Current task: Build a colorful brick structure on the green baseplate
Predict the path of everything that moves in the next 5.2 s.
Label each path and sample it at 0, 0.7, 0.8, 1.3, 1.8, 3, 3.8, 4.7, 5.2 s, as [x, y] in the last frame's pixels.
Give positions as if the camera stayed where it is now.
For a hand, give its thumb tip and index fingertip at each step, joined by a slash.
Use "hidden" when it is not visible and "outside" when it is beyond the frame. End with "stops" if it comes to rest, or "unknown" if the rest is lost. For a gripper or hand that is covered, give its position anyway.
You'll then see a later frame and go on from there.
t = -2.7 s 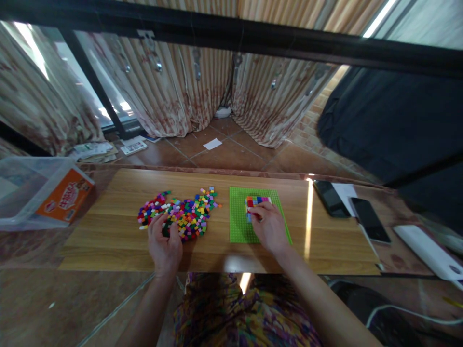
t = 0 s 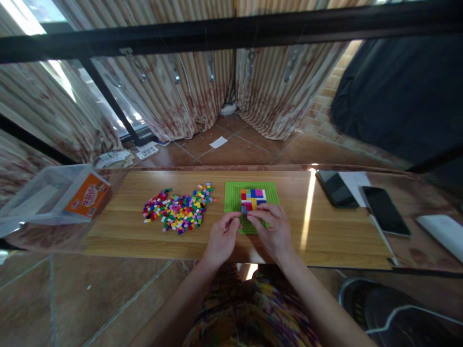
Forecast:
left hand: [240, 219]/[244, 217] [244, 217]/[247, 205] [244, 218]/[247, 206] [245, 219]/[247, 206] [240, 222]/[241, 207] [217, 217]/[219, 216] [245, 209]/[247, 209] [245, 210]/[248, 209] [234, 215]/[238, 210]
right hand: [251, 217]/[248, 216] [251, 203]/[251, 199] [252, 203]/[253, 196] [251, 203]/[254, 193] [249, 202]/[256, 191] [242, 223]/[238, 219] [262, 212]/[258, 210] [250, 203]/[253, 195] [262, 201]/[263, 194]

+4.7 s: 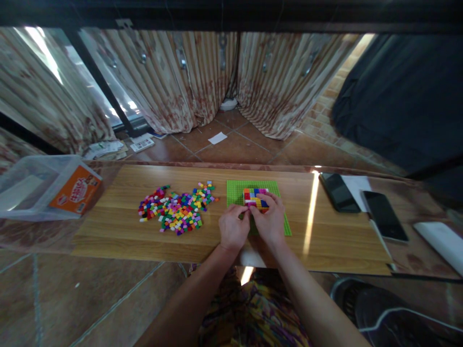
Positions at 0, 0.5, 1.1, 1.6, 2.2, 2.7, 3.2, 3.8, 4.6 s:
left hand: [248, 211]/[251, 211] [236, 216]/[241, 212] [187, 235]/[191, 229] [180, 231]/[183, 226] [180, 232]/[183, 225] [180, 231]/[182, 224] [187, 230]/[189, 223] [239, 220]/[241, 207] [245, 219]/[248, 205]
right hand: [254, 205]/[256, 196] [267, 203]/[268, 195] [255, 239]/[251, 235] [230, 239]/[225, 237] [197, 212]/[193, 215] [200, 214]/[198, 218] [203, 214]/[200, 218] [250, 203]/[243, 203] [252, 198]/[250, 193]

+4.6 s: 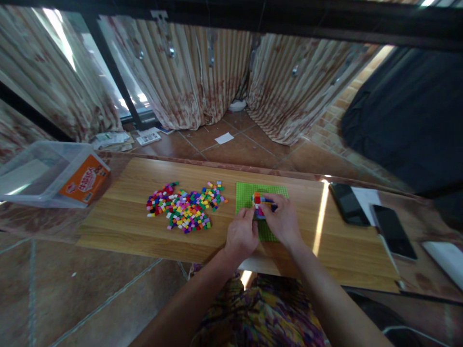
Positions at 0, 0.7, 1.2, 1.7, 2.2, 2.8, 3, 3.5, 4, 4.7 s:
pale yellow small brick: hidden hidden hidden hidden hidden [211, 195] [228, 209] [240, 236] [244, 240] [257, 209]
left hand: [254, 223]/[257, 209] [255, 224]/[257, 209] [254, 224]/[254, 210] [210, 205]/[212, 196] [209, 198]/[215, 194] [209, 197]/[214, 197] [228, 211]/[230, 207] [239, 238]/[243, 231] [245, 241]/[247, 243] [214, 213]/[219, 210]
right hand: [263, 202]/[261, 197] [261, 203]/[261, 197] [261, 203]/[263, 193] [295, 230]/[295, 225] [299, 240]/[296, 236] [300, 239]/[295, 235] [287, 239]/[283, 232] [245, 238]/[242, 240] [249, 242]/[246, 241] [258, 210]/[256, 210]

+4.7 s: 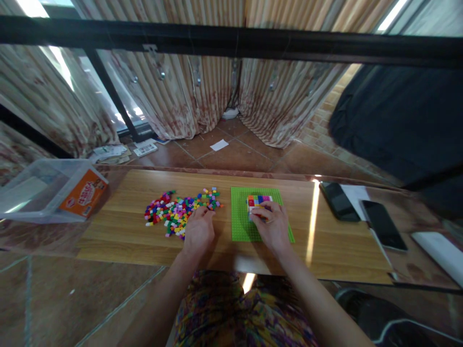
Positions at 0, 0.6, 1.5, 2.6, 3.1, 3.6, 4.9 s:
yellow small brick: hidden hidden hidden [208, 219] [214, 234] [242, 237] [256, 223]
left hand: [210, 219]/[215, 215] [247, 231]/[250, 214] [250, 232]/[251, 214] [199, 251]/[206, 247] [213, 239]/[216, 236] [241, 234]/[242, 237] [254, 227]/[257, 223]
right hand: [252, 213]/[250, 213] [254, 213]/[255, 211] [255, 209]/[256, 204] [210, 221]/[206, 219] [215, 235]/[215, 234] [245, 241]/[241, 239] [260, 227]/[257, 225]

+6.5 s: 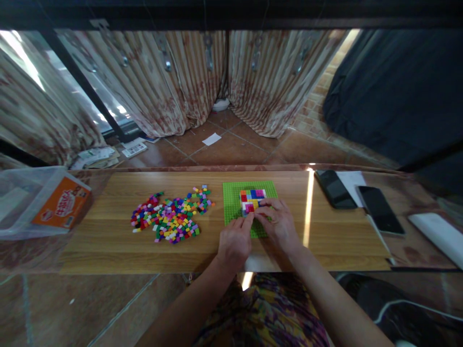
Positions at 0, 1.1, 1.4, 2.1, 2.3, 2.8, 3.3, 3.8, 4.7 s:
lime green small brick: hidden hidden hidden [211, 234] [236, 232] [272, 216] [258, 212] hidden hidden
left hand: [247, 230]/[253, 213] [194, 253]/[198, 241] [181, 254]/[186, 250] [183, 251]/[187, 247] [185, 250]/[189, 246] [201, 245]/[204, 241] stops
right hand: [255, 213]/[253, 214] [248, 245]/[245, 242] [210, 240]/[206, 239] [212, 236]/[207, 234] [238, 236]/[232, 230] [273, 219]/[270, 217] [261, 212]/[256, 214] [261, 212]/[255, 216] [262, 217]/[254, 216]

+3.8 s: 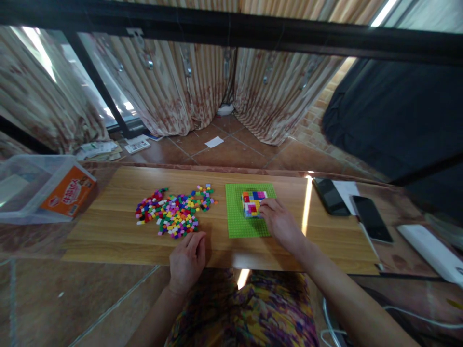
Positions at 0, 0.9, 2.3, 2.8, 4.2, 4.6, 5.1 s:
light pink small brick: hidden hidden hidden [197, 224] [249, 209] [247, 208] [246, 205]
left hand: [204, 240]/[206, 236] [204, 240]/[206, 236] [188, 239]/[190, 231] [195, 232]/[196, 230] [250, 210]/[251, 210] [249, 211]/[249, 211] [249, 210]/[244, 205]
right hand: [262, 212]/[255, 216] [263, 218]/[254, 216] [273, 223]/[270, 216] [272, 223]/[268, 219] stops

